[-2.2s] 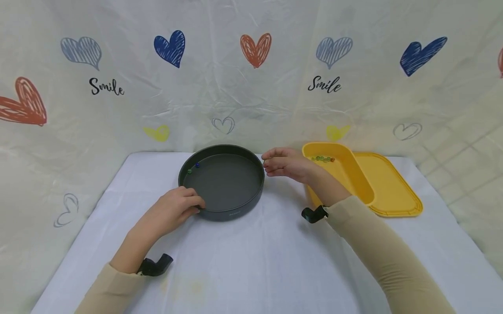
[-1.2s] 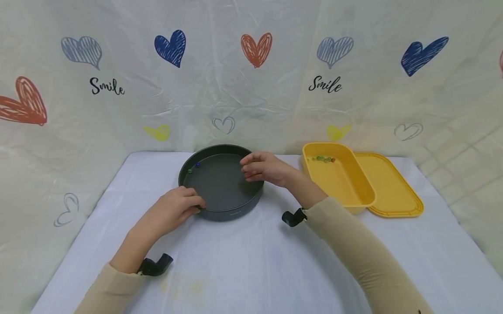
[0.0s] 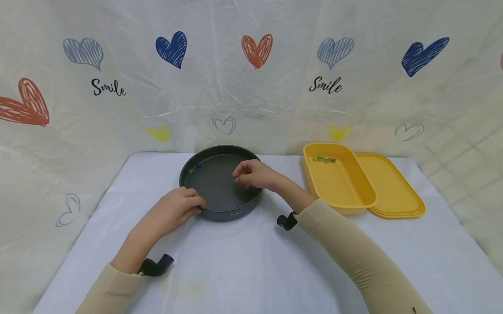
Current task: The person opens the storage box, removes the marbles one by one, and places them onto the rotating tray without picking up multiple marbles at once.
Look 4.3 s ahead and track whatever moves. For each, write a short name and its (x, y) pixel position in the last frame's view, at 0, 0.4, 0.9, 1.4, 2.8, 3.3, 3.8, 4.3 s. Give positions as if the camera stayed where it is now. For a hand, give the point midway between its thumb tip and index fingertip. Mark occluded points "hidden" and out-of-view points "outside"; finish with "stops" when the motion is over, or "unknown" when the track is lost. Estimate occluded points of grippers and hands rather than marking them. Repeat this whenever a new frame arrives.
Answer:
green glass marble: (236, 180) (234, 185) (233, 190) hidden (182, 170) stops
right hand: (243, 180) (241, 186) (241, 191) (241, 193) (284, 157) (309, 153) (320, 158) (321, 160)

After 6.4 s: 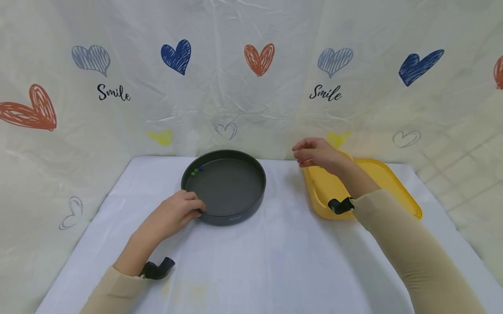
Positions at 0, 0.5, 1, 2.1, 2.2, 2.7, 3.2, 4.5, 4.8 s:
green glass marble: hidden (273, 156) (255, 158) (235, 175) (233, 178) (230, 185) (227, 192) hidden hidden
right hand: (301, 152) (279, 156) (261, 157) (240, 177) (239, 178) (234, 185) (233, 193) (241, 182) (279, 166)

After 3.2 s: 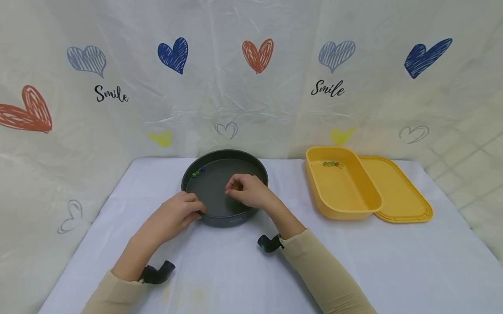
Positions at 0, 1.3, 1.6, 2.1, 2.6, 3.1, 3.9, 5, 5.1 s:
green glass marble: (227, 193) hidden hidden (190, 179) stops
right hand: (233, 193) (242, 183) (280, 165) (321, 165) (321, 177) (326, 184) (337, 204) (334, 162) (329, 163)

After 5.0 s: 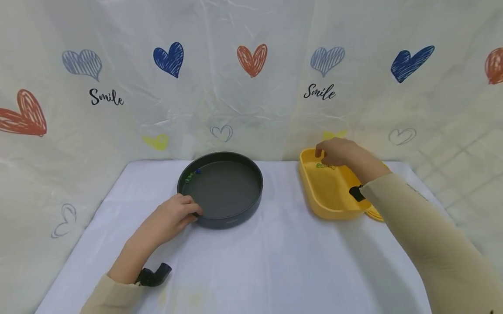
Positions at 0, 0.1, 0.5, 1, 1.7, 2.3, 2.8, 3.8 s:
light green glass marble: hidden hidden hidden hidden (306, 157) (296, 152) (267, 154) (221, 180)
right hand: (327, 162) (322, 164) (313, 170) (315, 170) (314, 158) (302, 144) (274, 152) (228, 179)

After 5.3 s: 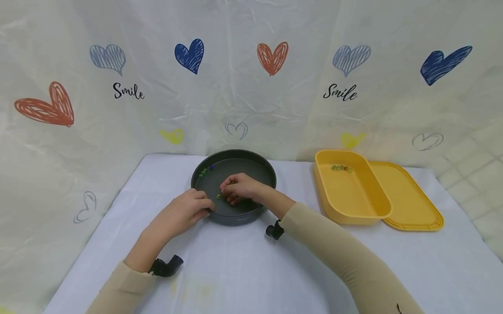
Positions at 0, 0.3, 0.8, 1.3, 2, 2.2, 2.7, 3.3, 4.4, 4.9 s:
right hand: (228, 192) (233, 187) (269, 155) (312, 148) (332, 158) (334, 160) (340, 169) (335, 171) (332, 161) (315, 152)

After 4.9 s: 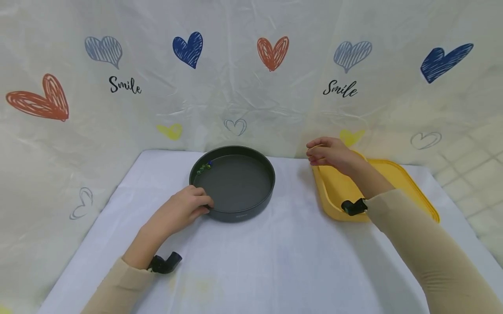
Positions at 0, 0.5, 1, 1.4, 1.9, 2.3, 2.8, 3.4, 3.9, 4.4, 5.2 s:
dark green glass marble: (309, 154) (283, 157) (262, 162) (249, 169) (233, 180) (226, 188) (227, 192) (212, 182) (199, 172) stops
right hand: (315, 149) (290, 155) (269, 162) (255, 169) (239, 180) (233, 188) (234, 193) (235, 191) (261, 165) (302, 150) (342, 151)

